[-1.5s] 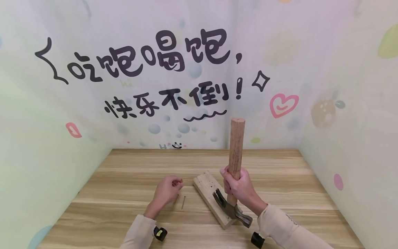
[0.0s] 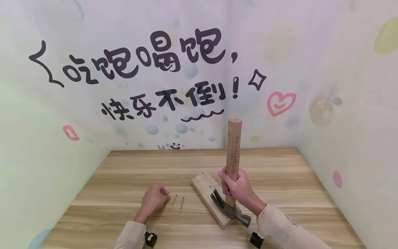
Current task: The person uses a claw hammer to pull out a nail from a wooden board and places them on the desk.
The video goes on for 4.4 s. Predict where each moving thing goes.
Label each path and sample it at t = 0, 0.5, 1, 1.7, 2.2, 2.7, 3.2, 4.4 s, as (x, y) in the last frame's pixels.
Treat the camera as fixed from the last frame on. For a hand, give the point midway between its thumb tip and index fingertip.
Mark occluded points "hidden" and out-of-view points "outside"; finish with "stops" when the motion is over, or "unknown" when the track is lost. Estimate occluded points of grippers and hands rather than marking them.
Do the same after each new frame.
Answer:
claw hammer with wooden handle: (232, 174) (230, 176) (233, 175) (250, 172) (260, 176) (263, 177) (267, 178) (266, 185)
left hand: (168, 196) (184, 177) (200, 173) (203, 175) stops
right hand: (220, 176) (218, 180) (222, 178) (240, 168) (250, 170) (253, 170) (258, 167) (260, 173)

